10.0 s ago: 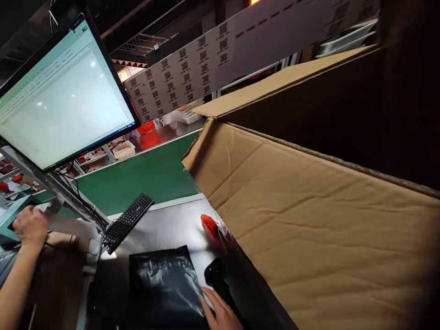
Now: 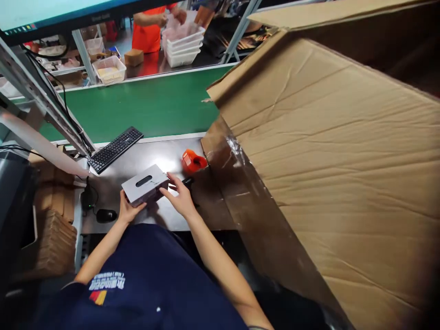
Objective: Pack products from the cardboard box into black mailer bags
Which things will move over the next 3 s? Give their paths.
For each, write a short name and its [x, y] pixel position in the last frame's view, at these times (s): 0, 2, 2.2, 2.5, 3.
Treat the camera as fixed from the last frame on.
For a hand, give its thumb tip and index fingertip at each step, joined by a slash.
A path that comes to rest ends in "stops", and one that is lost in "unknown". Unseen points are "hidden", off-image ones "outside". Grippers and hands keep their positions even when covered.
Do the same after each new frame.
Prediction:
right hand: [160, 188]/[164, 173] [165, 207]/[165, 204] [165, 206]/[170, 195] [159, 193]/[161, 186] [162, 196]/[161, 197]

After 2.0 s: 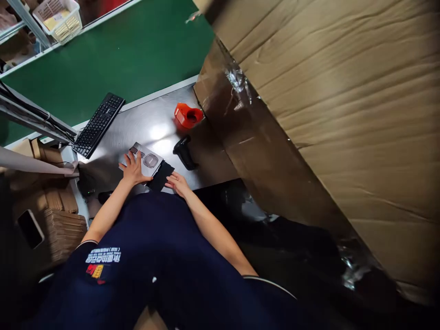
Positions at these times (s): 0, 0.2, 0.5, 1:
left hand: [152, 178]/[138, 151] [149, 176]/[135, 149] [146, 172]/[134, 147] [147, 172]/[136, 148]
right hand: [164, 175]/[164, 172] [164, 174]/[168, 162] [154, 164]/[154, 157] [159, 165]/[158, 167]

